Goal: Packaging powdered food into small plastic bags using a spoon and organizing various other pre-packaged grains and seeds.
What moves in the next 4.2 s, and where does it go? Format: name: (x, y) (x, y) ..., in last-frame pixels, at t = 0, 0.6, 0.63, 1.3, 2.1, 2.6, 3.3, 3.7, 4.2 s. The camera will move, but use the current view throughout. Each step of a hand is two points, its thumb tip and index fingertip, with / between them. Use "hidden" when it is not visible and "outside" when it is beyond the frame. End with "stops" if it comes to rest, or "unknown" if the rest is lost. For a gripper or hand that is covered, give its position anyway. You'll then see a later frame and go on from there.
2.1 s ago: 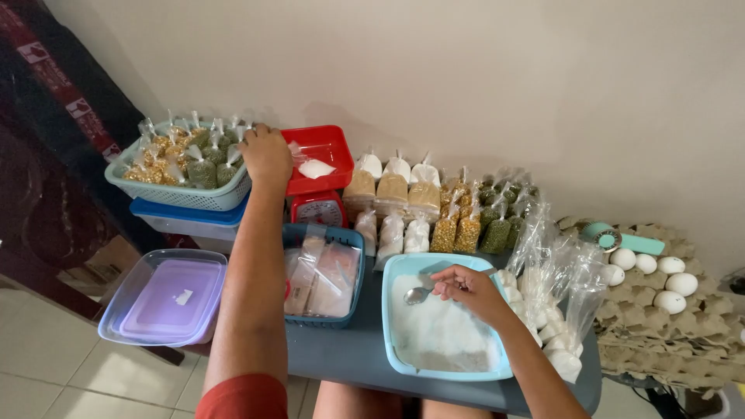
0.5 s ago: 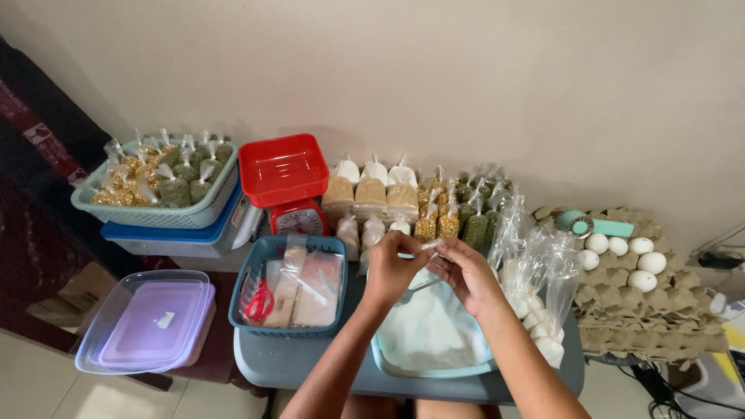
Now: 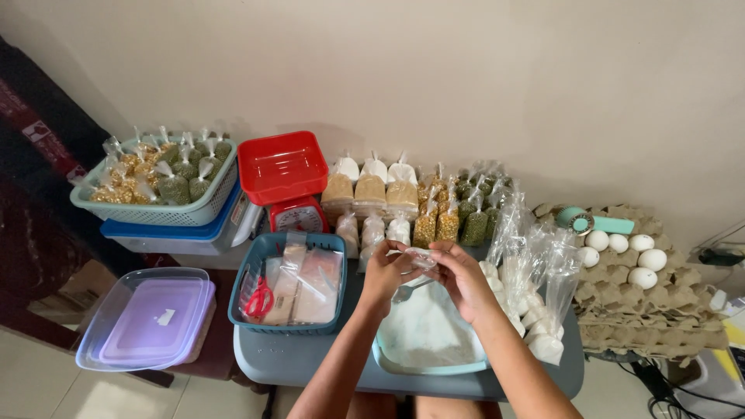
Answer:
small clear bag of white powder: (417, 260) (420, 268) (420, 268) (417, 271) (402, 260) (397, 262) stops
metal spoon: (413, 287) hidden hidden hidden (424, 280) (455, 277) (433, 284) (434, 280) (450, 266)
left hand: (413, 253)/(409, 248) (418, 272)/(410, 251) (418, 272)/(411, 252) (408, 264)/(404, 257) (397, 266)/(406, 255) (391, 267)/(398, 253) (391, 270)/(397, 254) stops
right hand: (431, 254)/(430, 245) (431, 263)/(432, 254) (432, 262)/(432, 253) (426, 268)/(424, 260) (448, 280)/(442, 267) (481, 281)/(480, 275) (452, 288)/(449, 286) (459, 289)/(459, 284) (482, 279)/(482, 271)

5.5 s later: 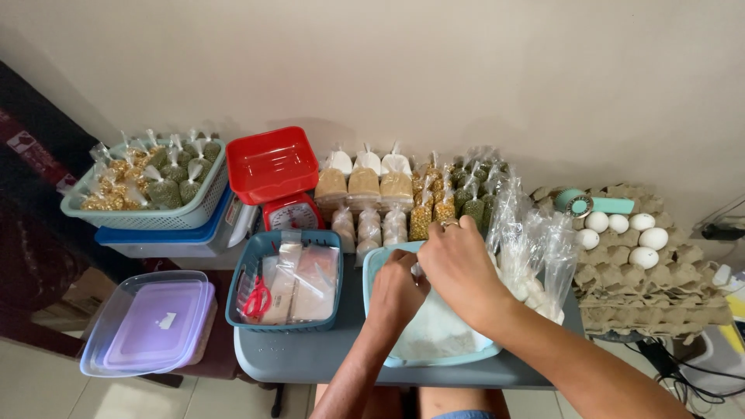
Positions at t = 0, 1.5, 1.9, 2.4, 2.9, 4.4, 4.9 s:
small clear bag of white powder: (416, 271) (411, 258) (421, 252) (429, 253) (430, 255) (281, 165) (283, 167)
metal spoon: (419, 268) hidden (463, 259) (472, 257) (473, 258) (420, 267) (419, 268)
left hand: (418, 281)/(418, 264) (406, 242)/(410, 235) (421, 243)/(413, 235) (426, 240)/(424, 245) (426, 243)/(422, 241) (261, 161)/(236, 143) (271, 157)/(264, 160)
right hand: (437, 252)/(436, 263) (405, 291)/(406, 240) (406, 272)/(405, 266) (417, 250)/(414, 253) (420, 261)/(419, 263) (409, 271)/(401, 255) (409, 272)/(402, 258)

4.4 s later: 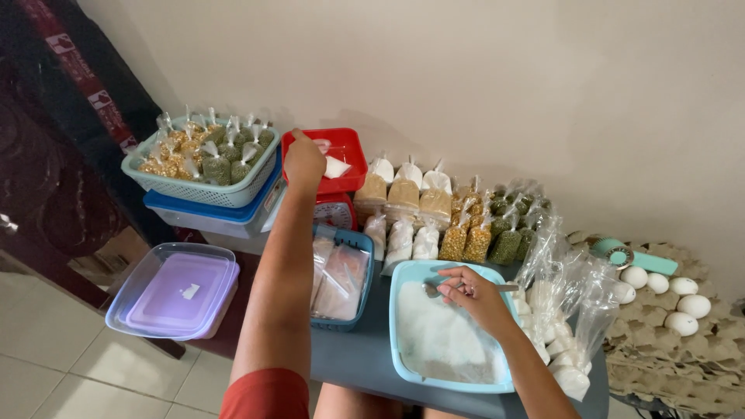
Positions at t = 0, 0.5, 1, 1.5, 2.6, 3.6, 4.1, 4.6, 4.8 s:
small clear bag of white powder: (332, 163) (333, 165) (333, 165) (333, 165) (337, 154) (468, 265) (476, 264) (465, 262) (466, 267)
left hand: (314, 155)/(294, 135) (324, 154)/(316, 155) (325, 159)/(318, 163) (322, 158)/(315, 162) (327, 143)/(333, 139) (475, 253)/(461, 248) (494, 235)/(488, 267) (467, 228)/(478, 252) (471, 235)/(478, 258)
right hand: (445, 290)/(438, 273) (444, 291)/(439, 276) (444, 293)/(438, 280) (445, 293)/(439, 281) (446, 294)/(439, 284) (461, 281)/(457, 277) (464, 273)/(464, 267) stops

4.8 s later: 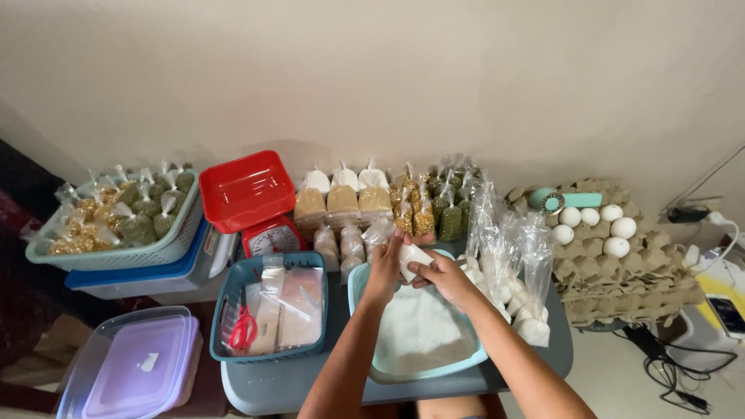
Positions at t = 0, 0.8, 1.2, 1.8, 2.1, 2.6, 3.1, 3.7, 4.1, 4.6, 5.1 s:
small clear bag of white powder: (409, 255) (408, 258) (404, 258) (403, 241) (399, 240) (382, 248) (381, 251) (380, 249) (386, 252) (397, 256) (405, 256)
metal spoon: hidden hidden (425, 274) (425, 274) (417, 273) (419, 273) (410, 284) (428, 267) (435, 229) (426, 235) (422, 239)
left hand: (402, 224)/(416, 244) (400, 225)/(414, 246) (405, 228)/(417, 247) (417, 241)/(421, 259) (423, 240)/(415, 256) (416, 264)/(392, 279) (406, 263)/(389, 269) (400, 258)/(383, 260) (405, 256)/(401, 280) (413, 262)/(404, 269) (418, 264)/(397, 253)
right hand: (409, 265)/(408, 258) (407, 269)/(408, 267) (419, 251)/(414, 251) (443, 236)/(436, 228) (429, 272)/(428, 263) (427, 280)/(426, 274) (427, 274)/(423, 280) (456, 268)/(451, 267) (471, 228)/(464, 223) (457, 228)/(450, 226) (448, 230)/(443, 231)

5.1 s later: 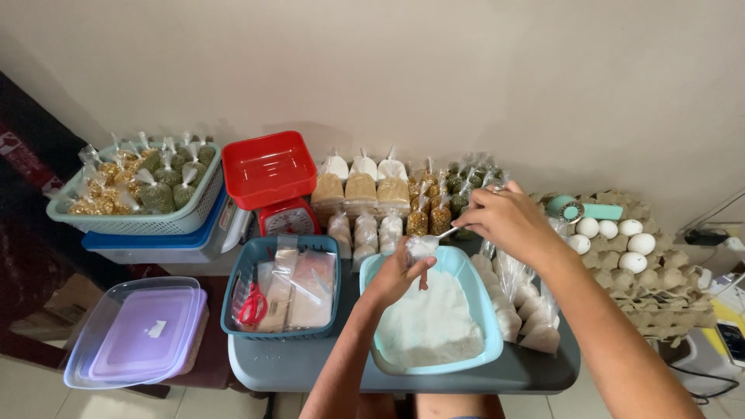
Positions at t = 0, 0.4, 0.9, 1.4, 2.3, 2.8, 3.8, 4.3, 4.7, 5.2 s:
small clear bag of white powder: (420, 250) (417, 251) (407, 243) (398, 242) (404, 240) (401, 235) (414, 236) (414, 234) (426, 255) (424, 257)
metal spoon: (443, 234) (431, 238) (429, 228) (430, 266) (450, 267) stops
left hand: (435, 259)/(412, 246) (433, 264)/(414, 240) (416, 247)/(419, 253) (409, 240)/(415, 249) (429, 252)/(414, 243) (431, 249)/(417, 245) (439, 261)/(408, 236) (432, 262)/(422, 252) (438, 254)/(436, 251) (431, 247)/(420, 246)
right hand: (469, 228)/(464, 228) (440, 227)/(441, 233) (458, 214)/(454, 222) (446, 265)/(440, 263) (420, 226)/(419, 222) (413, 221)/(409, 206) (426, 223)/(420, 194) (421, 223)/(422, 195) (425, 218)/(425, 212) (419, 279)/(414, 266)

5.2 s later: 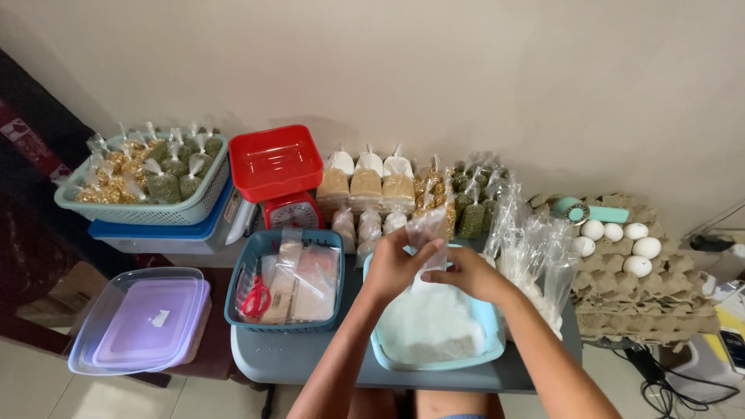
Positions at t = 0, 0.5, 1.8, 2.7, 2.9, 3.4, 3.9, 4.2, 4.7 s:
small clear bag of white powder: (430, 256) (428, 289) (433, 290) (430, 289) (429, 297) (434, 274) (432, 272) (425, 264) (424, 270)
left hand: (437, 247)/(426, 245) (450, 223)/(431, 220) (438, 198)/(427, 188) (407, 178)/(403, 185) (456, 278)/(431, 243) (427, 227)/(442, 227) (435, 233)/(445, 257) (419, 219)/(432, 241) (419, 229)/(437, 244)
right hand: (424, 278)/(420, 265) (425, 281)/(419, 284) (423, 290)/(419, 293) (422, 289)/(418, 291) (422, 286)/(419, 294) (424, 296)/(423, 281) (424, 281)/(421, 267) (413, 260)/(415, 247) (417, 265)/(421, 264)

